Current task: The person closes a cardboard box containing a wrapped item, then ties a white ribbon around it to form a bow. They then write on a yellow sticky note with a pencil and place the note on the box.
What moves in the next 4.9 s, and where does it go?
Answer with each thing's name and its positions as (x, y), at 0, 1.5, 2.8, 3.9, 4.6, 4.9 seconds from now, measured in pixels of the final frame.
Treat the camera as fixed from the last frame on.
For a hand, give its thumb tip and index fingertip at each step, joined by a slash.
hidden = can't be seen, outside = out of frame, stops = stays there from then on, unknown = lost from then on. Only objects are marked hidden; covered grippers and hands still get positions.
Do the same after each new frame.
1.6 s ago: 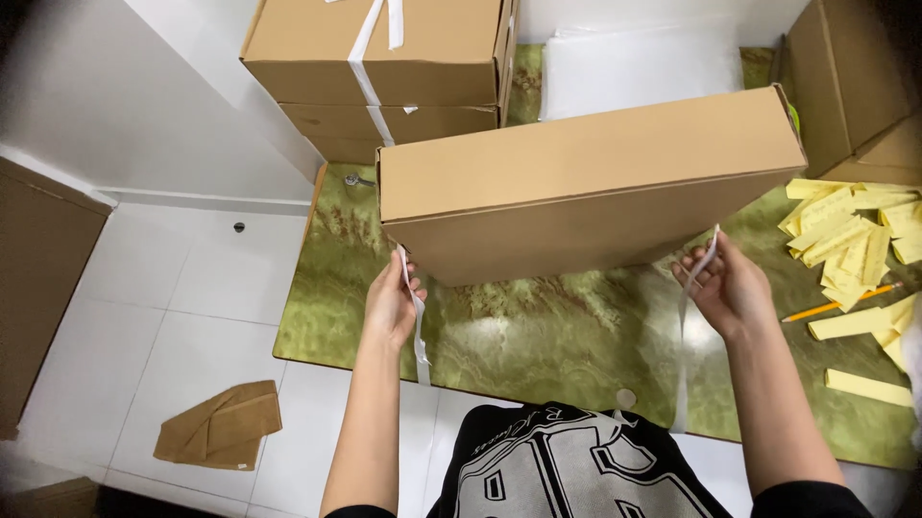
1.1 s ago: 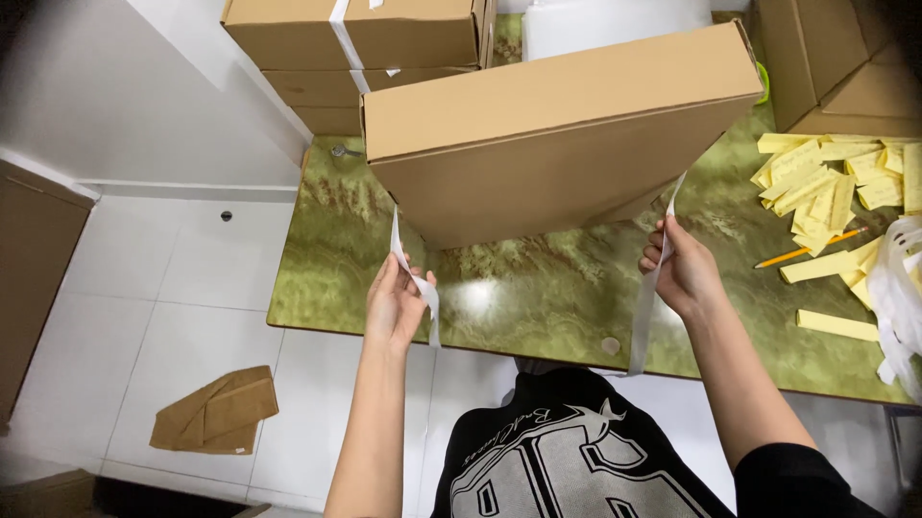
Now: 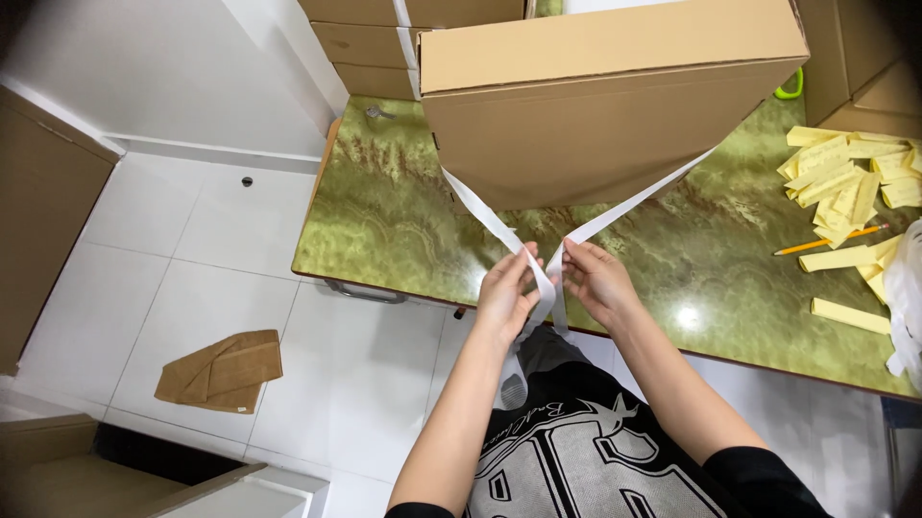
white ribbon: (547, 273) (552, 231) (571, 215) (581, 224) stops
left hand: (527, 249)/(533, 244) (527, 243)/(531, 233) (384, 267)/(355, 255) (480, 274)/(485, 282) (429, 277)/(436, 290) (353, 240)/(367, 247)
right hand: (566, 241)/(565, 247) (555, 231)/(561, 215) (576, 212)/(573, 220) (582, 219)/(579, 222) stops

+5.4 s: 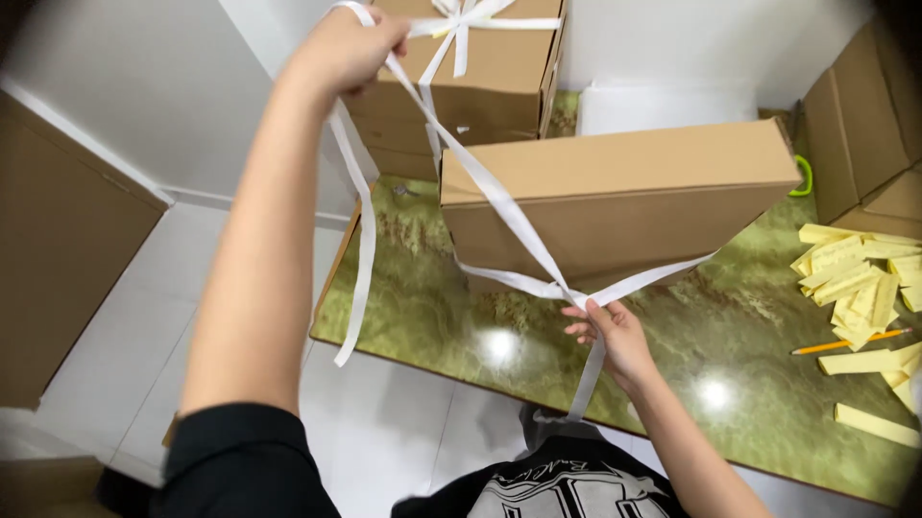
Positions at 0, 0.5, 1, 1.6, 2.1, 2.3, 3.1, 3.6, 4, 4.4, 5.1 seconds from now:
white ribbon: (573, 296) (569, 286) (566, 303) (569, 287) (592, 283) (596, 278) (589, 280) (598, 275) (593, 277) (588, 264) (582, 257)
left hand: (391, 29)/(396, 55) outside (541, 166)/(521, 198) (534, 231)/(546, 243) (570, 177)/(555, 183) (619, 90)/(596, 69) (582, 116)/(572, 127) (621, 209)/(588, 130) (601, 200)/(589, 136) (599, 199)/(591, 133) (600, 208)/(589, 133)
right hand: (589, 301)/(580, 306) (587, 295)/(580, 294) (590, 302)/(581, 304) (593, 291)/(583, 293) (596, 286)/(584, 287) (599, 285)/(589, 291) (597, 286)/(587, 285) (604, 283)/(597, 282) (597, 299)/(584, 297) (582, 290)/(575, 295) (570, 280)/(566, 283)

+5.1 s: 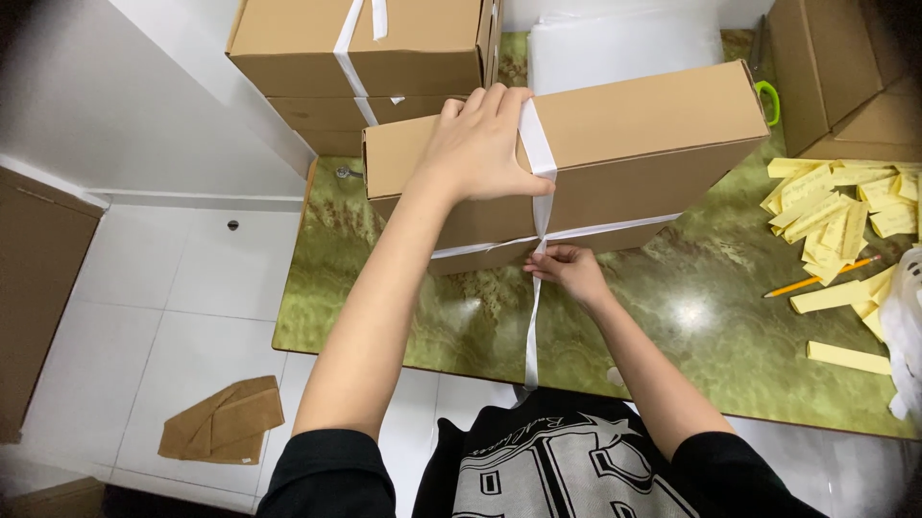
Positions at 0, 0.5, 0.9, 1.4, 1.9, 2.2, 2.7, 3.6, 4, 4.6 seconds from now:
brown cardboard box: (559, 176) (546, 176) (544, 203) (512, 300) (514, 403) (506, 370) (520, 353) (568, 243) stops
white ribbon: (542, 237) (526, 238) (515, 245) (476, 329) (466, 393) (465, 297) (497, 270) (549, 204) (557, 212) (557, 201)
left hand: (551, 193)/(531, 104) (522, 168)/(504, 86) (482, 181)/(433, 128) (391, 339)/(406, 221) (393, 449)/(424, 310) (459, 449)/(476, 314) (471, 390)/(488, 322) (569, 333)/(579, 320) (557, 344)/(573, 314) (472, 274)/(450, 245)
right hand: (535, 256)/(531, 258) (534, 292)/(530, 296) (530, 301)/(534, 307) (565, 298)/(546, 295) (566, 261)/(541, 243) (575, 188)/(545, 167) (593, 113)/(563, 94) (616, 328)/(603, 328) (614, 417)/(605, 426) (681, 253)/(708, 217)

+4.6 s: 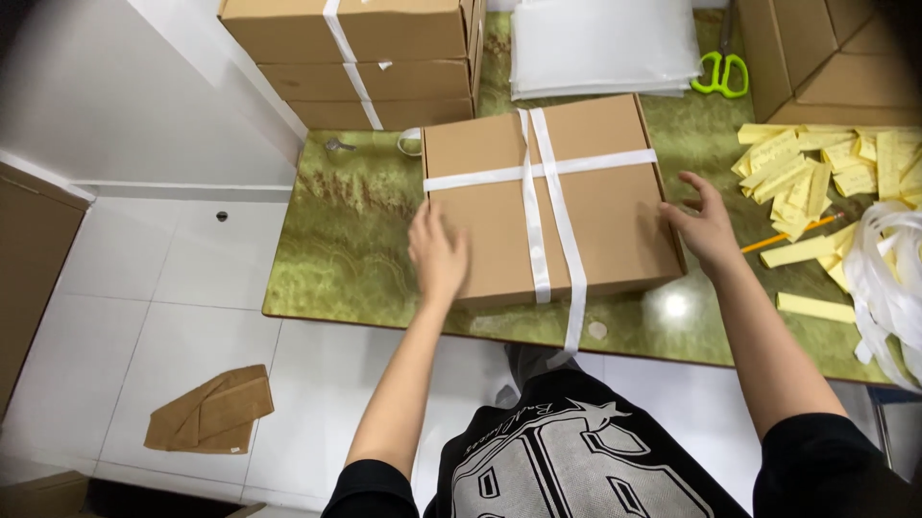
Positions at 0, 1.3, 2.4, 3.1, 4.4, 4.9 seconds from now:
white ribbon: (539, 170) (539, 170) (544, 211) stops
left hand: (459, 233)/(437, 204) (434, 187)/(406, 170) (443, 217)/(438, 227) (552, 267)/(525, 243) (534, 320)/(541, 248) (542, 323)/(537, 249)
right hand: (657, 207)/(681, 172) (646, 162)/(644, 155) (660, 211)/(670, 195) (561, 159)/(552, 122) (545, 121)/(537, 118) (556, 153)/(547, 146)

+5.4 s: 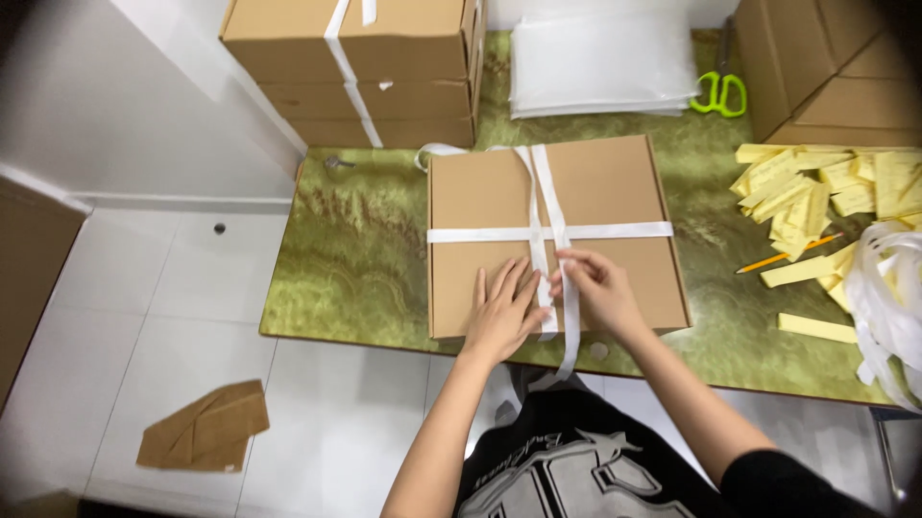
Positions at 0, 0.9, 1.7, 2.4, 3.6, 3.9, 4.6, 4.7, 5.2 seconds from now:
white ribbon: (549, 233) (540, 236) (540, 236) (540, 236) (539, 245) (540, 241) (533, 222) (527, 223) (479, 238)
left hand: (548, 318)/(537, 275) (471, 276)/(468, 248) (443, 259)/(427, 235) (437, 267)/(427, 253) (538, 295)/(517, 269) (512, 253)/(503, 232) (520, 162)/(527, 163) (512, 160)/(515, 157) (419, 129)/(415, 123)
right hand: (556, 270)/(548, 248) (655, 264)/(676, 234) (660, 249)/(675, 235) (660, 253)/(671, 235) (533, 242)/(542, 221) (527, 192)/(534, 186) (539, 124)/(538, 132) (537, 134)/(532, 142) (454, 207)/(450, 232)

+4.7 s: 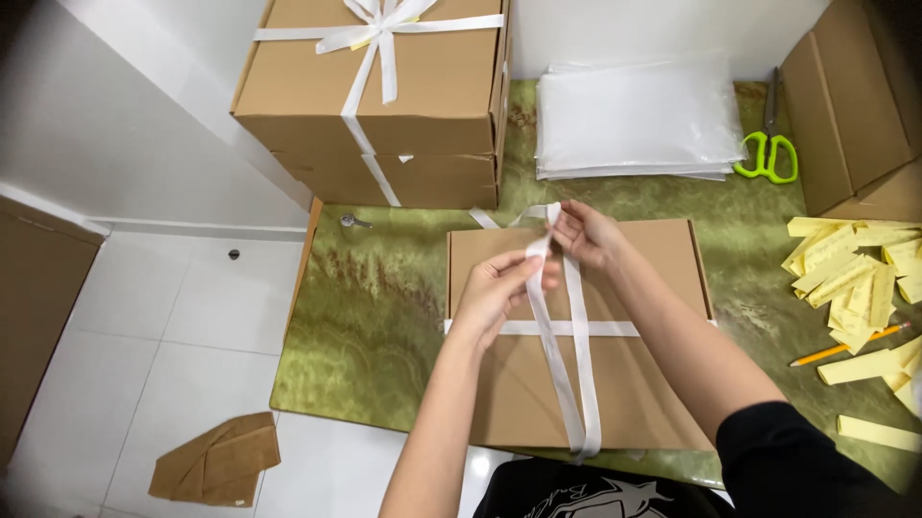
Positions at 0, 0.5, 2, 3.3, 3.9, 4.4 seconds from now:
white ribbon: (555, 309) (504, 346) (568, 353) (550, 330) (539, 322) (544, 319)
left hand: (542, 258)/(544, 249) (439, 215)/(435, 203) (463, 383)/(459, 370) (535, 375)/(535, 364) (529, 336)/(520, 314) (533, 295)/(523, 292)
right hand: (565, 197)/(559, 205) (478, 322)/(473, 343) (477, 433)/(465, 377) (540, 344)/(533, 336) (530, 297)/(535, 279) (531, 254)/(536, 246)

